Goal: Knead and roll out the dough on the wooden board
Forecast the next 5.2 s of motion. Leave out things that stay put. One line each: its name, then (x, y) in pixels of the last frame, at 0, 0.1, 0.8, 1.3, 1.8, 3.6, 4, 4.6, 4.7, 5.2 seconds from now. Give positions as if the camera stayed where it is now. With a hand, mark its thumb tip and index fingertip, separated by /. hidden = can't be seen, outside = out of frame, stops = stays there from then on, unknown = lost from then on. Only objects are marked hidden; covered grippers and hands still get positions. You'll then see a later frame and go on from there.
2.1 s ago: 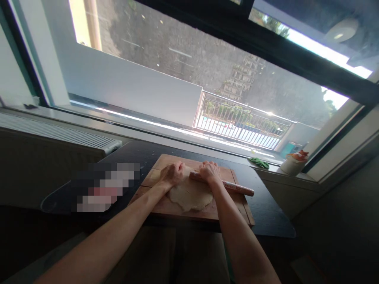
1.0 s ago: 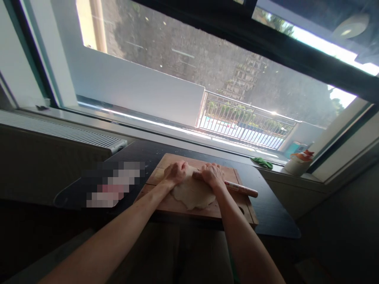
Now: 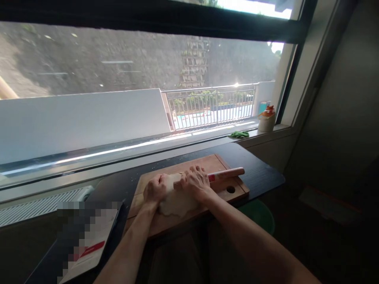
wooden rolling pin: (210, 177) (210, 177) (209, 174) (209, 174) (208, 169) (218, 167) (217, 167) (212, 174) (213, 175) (215, 181)
right hand: (183, 174)/(186, 174) (183, 176)/(186, 176) (183, 172)/(187, 174) (182, 171)/(186, 173) (185, 162)/(187, 165) (200, 164)/(202, 161) (199, 164)/(202, 161) (193, 168)/(196, 171) (189, 169)/(193, 170) (181, 174)/(184, 172)

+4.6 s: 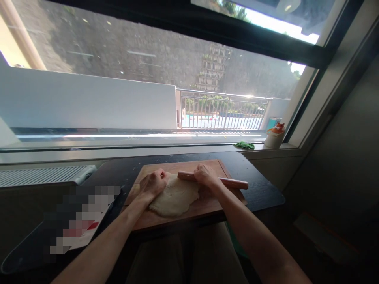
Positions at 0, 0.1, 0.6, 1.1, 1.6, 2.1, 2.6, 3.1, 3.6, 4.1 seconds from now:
wooden rolling pin: (213, 180) (213, 181) (214, 188) (215, 185) (215, 181) (214, 182) (214, 183) (214, 183) (214, 178) (214, 179)
right hand: (196, 170)/(197, 173) (191, 171)/(194, 172) (182, 173)/(185, 173) (185, 169)/(188, 170) (187, 164)/(190, 167) (186, 165)/(189, 168) (184, 169)/(187, 172) (185, 168)/(188, 170) (188, 163)/(191, 165) (187, 163)/(190, 166)

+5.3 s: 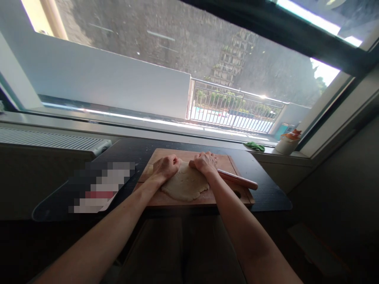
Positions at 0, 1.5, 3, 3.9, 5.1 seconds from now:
wooden rolling pin: (223, 174) (222, 174) (247, 185) (230, 173) (229, 174)
left hand: (179, 160)/(176, 164) (178, 160)/(176, 163) (181, 157)/(180, 161) (193, 162)/(190, 165) (192, 161)/(194, 164)
right hand: (198, 155)/(200, 158) (198, 155)/(200, 159) (226, 172)/(227, 175) (209, 162)/(206, 161) (197, 163)/(195, 168)

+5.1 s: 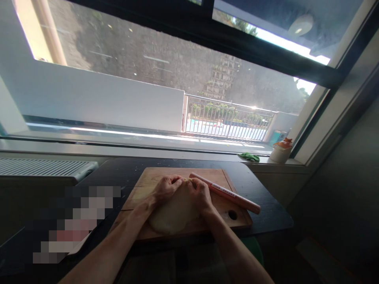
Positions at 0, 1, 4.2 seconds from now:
flattened sheet of dough: (175, 208) (175, 210) (174, 197)
left hand: (183, 180)/(186, 183) (185, 182)/(189, 186) (167, 178)/(169, 179)

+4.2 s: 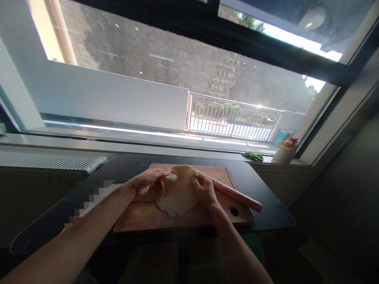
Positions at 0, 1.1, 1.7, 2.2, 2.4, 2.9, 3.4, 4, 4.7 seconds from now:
flattened sheet of dough: (178, 192) (178, 196) (178, 203) stops
left hand: (172, 174)/(173, 175) (187, 173)/(188, 174) (193, 178)/(192, 181) (190, 174)/(190, 177) (194, 176)/(191, 179) (190, 175)/(190, 177) (191, 178)/(193, 173) (191, 181)/(196, 178) (190, 180)/(192, 178)

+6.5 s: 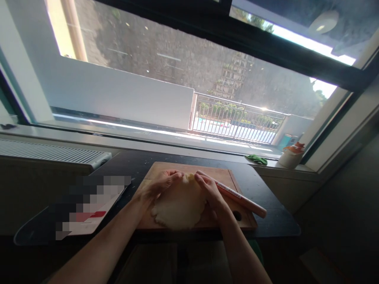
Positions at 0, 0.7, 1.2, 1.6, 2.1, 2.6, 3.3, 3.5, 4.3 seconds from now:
left hand: (184, 177)/(186, 180) (186, 178)/(189, 183) (189, 180)/(189, 185) (188, 178)/(188, 185) (193, 183)/(191, 188) (173, 193)/(171, 194) (173, 177)/(169, 188) (175, 184)/(173, 189) unknown
right hand: (197, 177)/(192, 185) (192, 179)/(189, 182) (193, 180)/(191, 186) (195, 178)/(192, 180) (201, 177)/(196, 176) (191, 181)/(188, 180) (194, 180)/(189, 182) (194, 180)/(189, 182) (191, 183)/(188, 186)

